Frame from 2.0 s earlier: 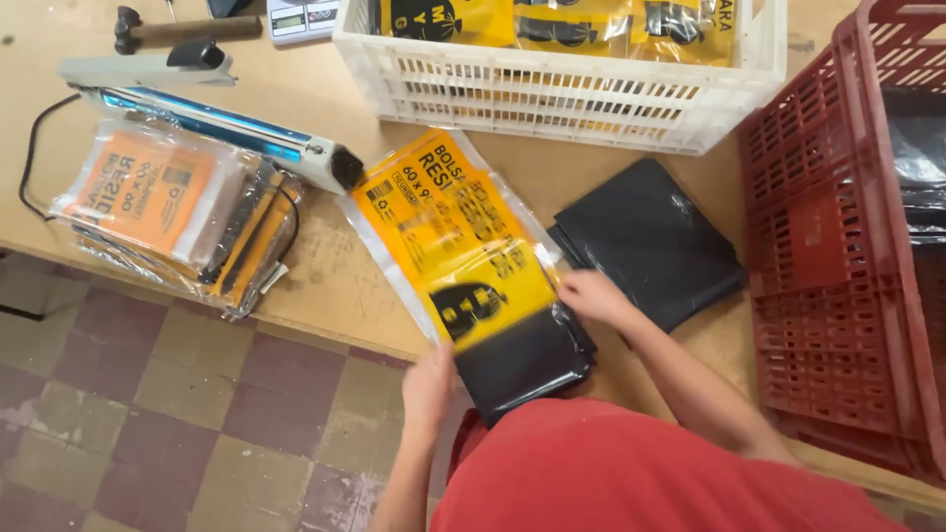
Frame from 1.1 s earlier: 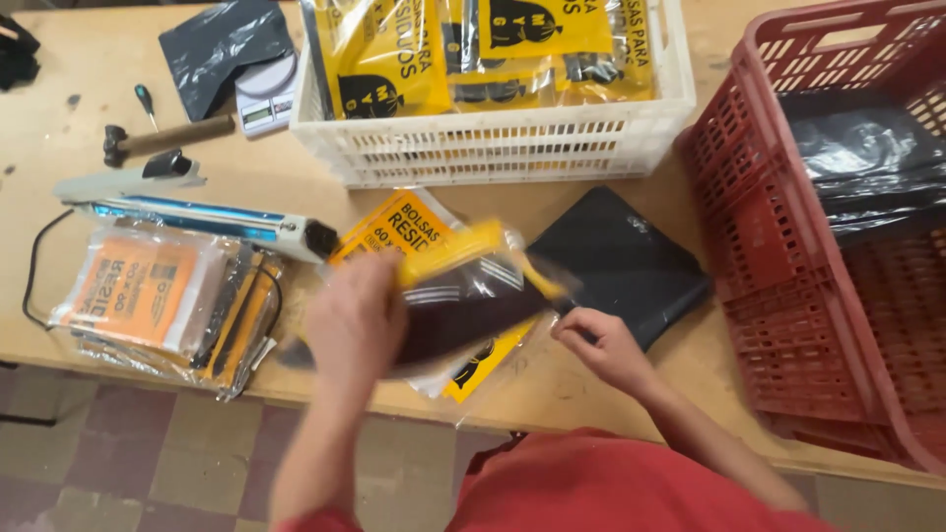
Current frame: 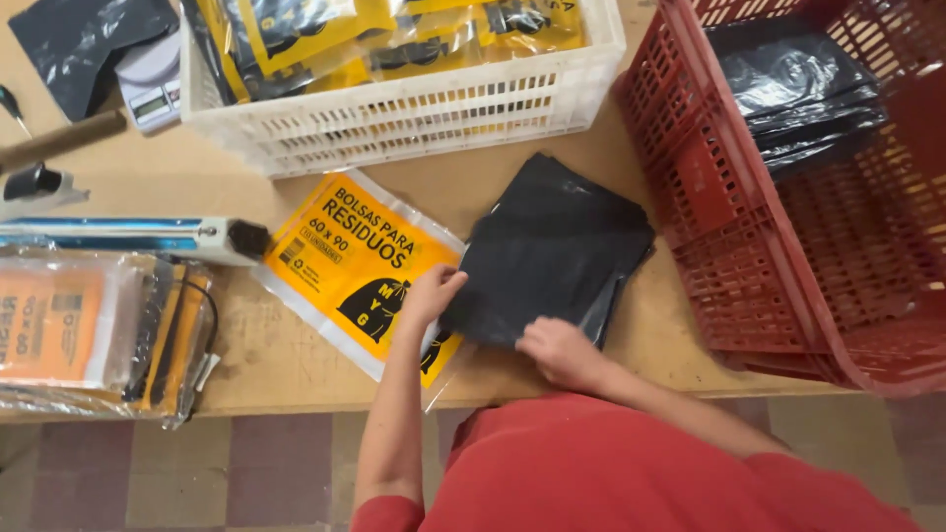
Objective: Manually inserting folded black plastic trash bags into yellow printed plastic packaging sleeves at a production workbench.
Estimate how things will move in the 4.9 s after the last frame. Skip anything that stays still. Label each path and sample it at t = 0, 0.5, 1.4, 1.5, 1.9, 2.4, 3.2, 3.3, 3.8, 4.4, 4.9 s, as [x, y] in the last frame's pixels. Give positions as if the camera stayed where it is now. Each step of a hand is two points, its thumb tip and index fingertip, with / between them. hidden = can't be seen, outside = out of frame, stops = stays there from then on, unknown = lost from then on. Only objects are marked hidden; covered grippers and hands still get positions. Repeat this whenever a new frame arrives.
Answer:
yellow printed packaging sleeve: [362, 273] [362, 273] [358, 271] [358, 270] [353, 272] [357, 268] [357, 261] [355, 259] [350, 259] [341, 261] [378, 260]
folded black trash bags: [532, 273] [535, 317] [520, 344] [513, 341] [508, 327] [496, 341] [506, 336] [500, 336] [461, 352] [436, 335] [447, 352]
left hand: [469, 273]/[456, 271] [452, 298]/[446, 288] [408, 314]/[412, 318] [409, 314]/[413, 317] [413, 325]/[402, 307] [381, 299]/[387, 300] [407, 307]/[400, 307] [407, 301]/[403, 305] [412, 305]/[394, 297] [369, 355]/[339, 348] [369, 347]/[356, 355]
right hand: [532, 352]/[527, 352] [559, 282]/[562, 276] [558, 317]/[557, 315] [553, 315]/[551, 313] [545, 302]/[541, 296] [525, 312]/[522, 307] [539, 301]/[534, 294] [533, 299]/[528, 294] [474, 316]/[468, 306] [418, 236]/[430, 241] [464, 272]/[467, 282]

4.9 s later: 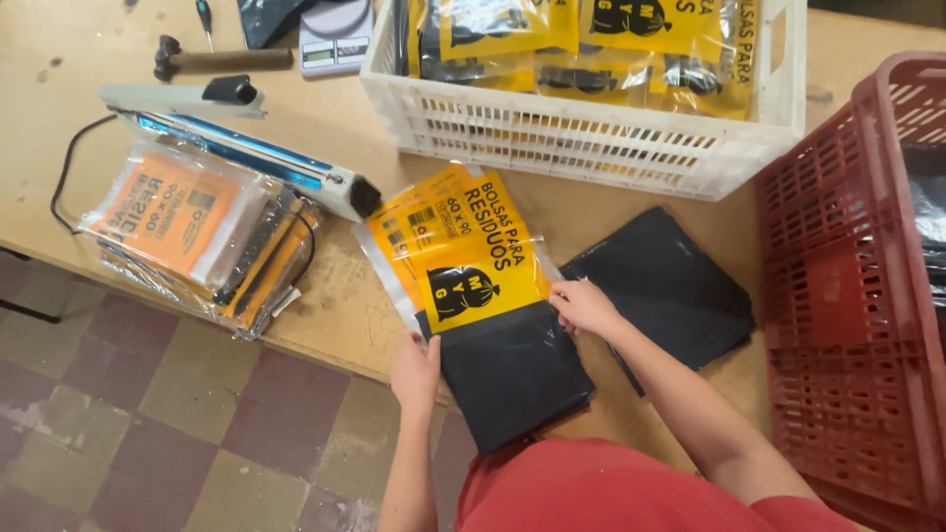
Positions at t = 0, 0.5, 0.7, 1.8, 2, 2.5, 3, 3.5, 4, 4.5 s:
yellow printed packaging sleeve: [473, 259] [505, 340] [522, 350] [614, 8] [592, 53] stops
yellow printed packaging sleeve: [414, 214] [414, 214] [414, 214] [414, 214] [414, 214] [414, 214] [414, 214] [486, 271] [469, 271] [461, 264]
folded black trash bags: [510, 369] [537, 407] [543, 412] hidden hidden hidden hidden hidden hidden hidden
folded black trash bags: [665, 293] [665, 293] [665, 293] [665, 293] [680, 297] [687, 300] [694, 326] [664, 349] [615, 382] [609, 371]
left hand: [438, 337]/[420, 340] [472, 437]/[465, 447] [471, 443]/[466, 454] [630, 96]/[631, 106] [606, 261]/[599, 243] [618, 260]/[599, 246] [631, 284]/[635, 272] [509, 339]/[498, 324] [484, 301]/[482, 303] [492, 339]/[482, 326]
right hand: [551, 299]/[549, 309] [602, 379]/[606, 388] [604, 417]/[614, 428] [684, 305]/[712, 275] [683, 311]/[708, 280] [686, 328]/[704, 294] [692, 332]/[732, 288] [699, 347]/[699, 323] [653, 376]/[651, 362] [648, 370]/[647, 359]

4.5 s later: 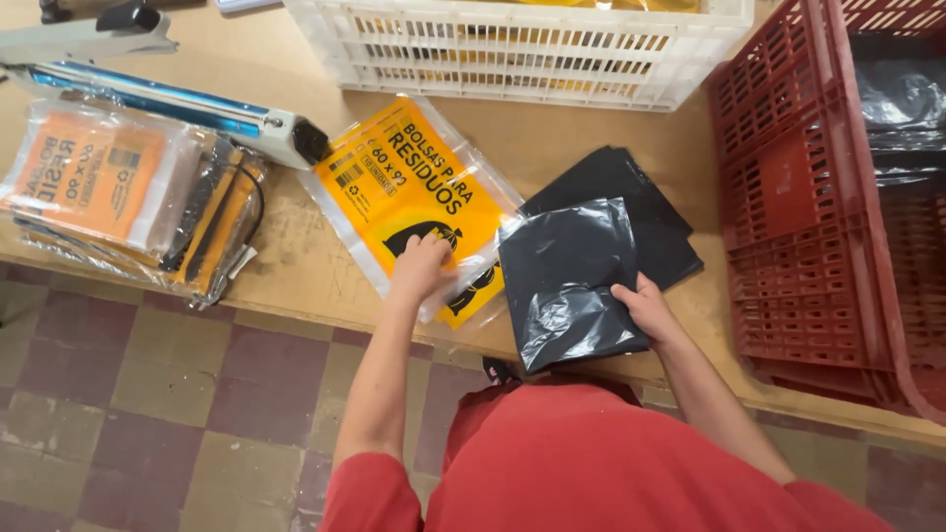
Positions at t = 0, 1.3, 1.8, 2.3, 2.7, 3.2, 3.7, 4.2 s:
yellow printed packaging sleeve: [411, 195] [408, 187] [408, 210] [486, 287] [555, 264] outside outside outside
folded black trash bags: [571, 285] [492, 311] [483, 313] [499, 344] hidden hidden hidden hidden
folded black trash bags: [628, 199] [628, 199] [628, 199] [628, 199] [628, 199] [628, 199] [616, 223] [639, 265]
left hand: [457, 275]/[446, 264] [436, 265]/[437, 259] [404, 310]/[397, 294] [463, 399]/[460, 377] [469, 298]/[488, 273] outside [553, 212]/[551, 177] [602, 240]/[601, 231]
right hand: [611, 286]/[609, 276] [513, 235]/[525, 225] [493, 223]/[492, 231] [569, 342]/[582, 350] [596, 304]/[596, 329] [591, 274]/[601, 244] [635, 240]/[661, 212] [658, 252]/[664, 229]

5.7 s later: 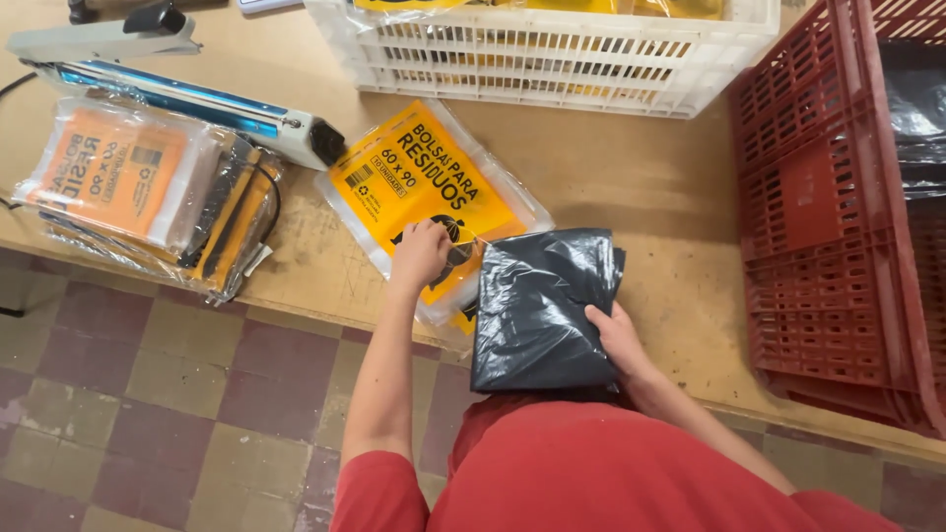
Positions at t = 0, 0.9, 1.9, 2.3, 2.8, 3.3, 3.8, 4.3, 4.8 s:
yellow printed packaging sleeve: [426, 199] [425, 195] [456, 261] [513, 291] [622, 152] outside outside stops
folded black trash bags: [544, 310] [530, 318] [499, 333] [513, 337] [655, 179] hidden hidden hidden hidden
stack of folded black trash bags: [916, 126] [916, 126] [916, 126] [916, 126] [916, 126] [916, 126] [901, 127] [894, 133] [893, 131]
left hand: [448, 242]/[445, 247] [451, 240]/[451, 248] [431, 360]/[433, 344] [469, 360]/[445, 325] [522, 115]/[569, 70] outside [882, 181]/[879, 151] [866, 178]/[860, 152] [894, 163]/[881, 148]
right hand: [585, 307]/[586, 301] [567, 309]/[567, 302] [546, 266]/[558, 275] [574, 324]/[570, 338] [916, 379]/[858, 372] outside outside outside outside

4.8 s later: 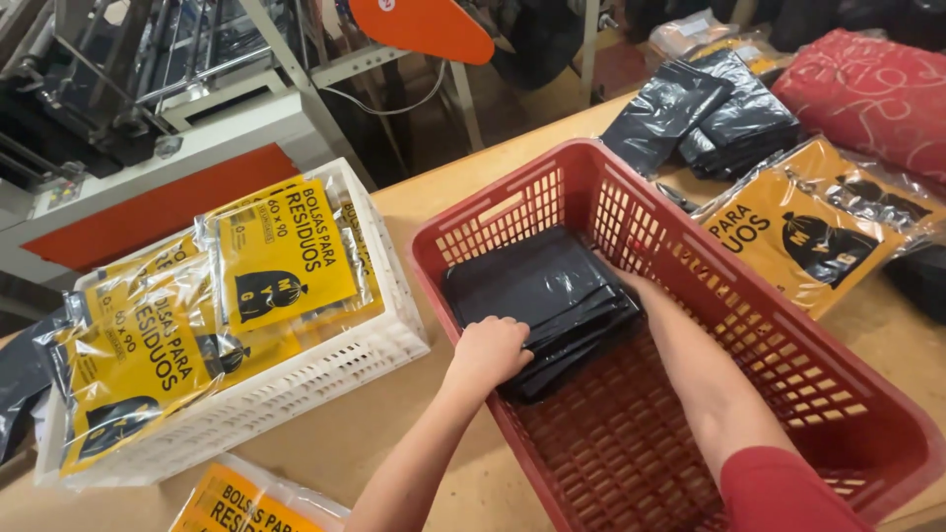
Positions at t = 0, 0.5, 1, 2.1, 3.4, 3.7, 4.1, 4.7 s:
stack of folded black trash bags: [540, 307] [556, 307] [554, 325] [559, 340] [554, 347] [554, 350] [557, 343] [591, 302]
left hand: [525, 357]/[516, 345] [529, 290]/[523, 285] [535, 249]/[517, 252] [534, 260]/[513, 266] [541, 257]/[514, 261] [540, 262]/[515, 266] [542, 257]/[513, 259] [591, 251]/[561, 232]
right hand: [660, 222]/[611, 237] [557, 220]/[538, 246] [668, 294]/[621, 304] [611, 337]/[584, 373] [602, 357]/[583, 364] [602, 359]/[583, 364] [605, 360]/[587, 364] [574, 334]/[560, 340]

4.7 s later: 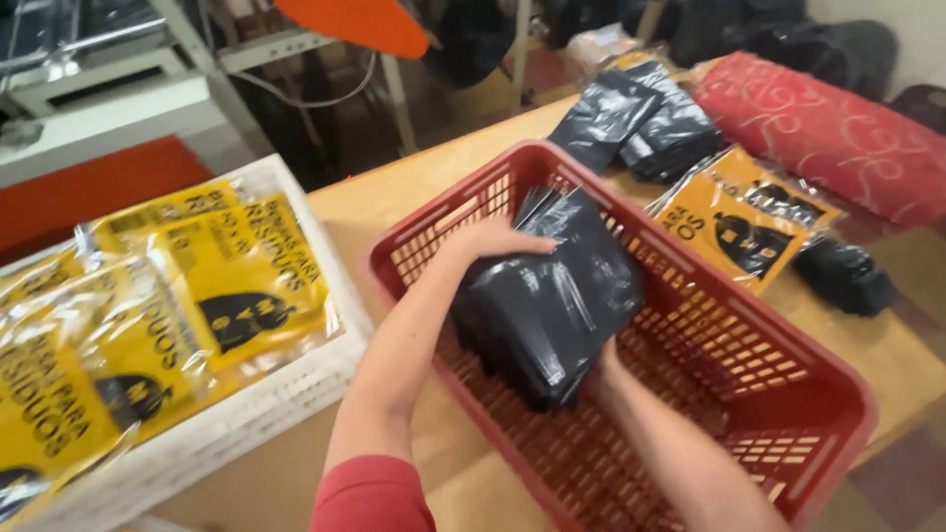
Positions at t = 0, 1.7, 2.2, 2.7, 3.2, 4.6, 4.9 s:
stack of folded black trash bags: [550, 303] [395, 492] [383, 510] [374, 502] [385, 476] stops
left hand: [563, 253]/[523, 234] outside outside outside outside outside outside
right hand: [533, 335]/[516, 341] [381, 403]/[398, 379] [381, 499]/[406, 433] [391, 490]/[404, 433] outside outside outside

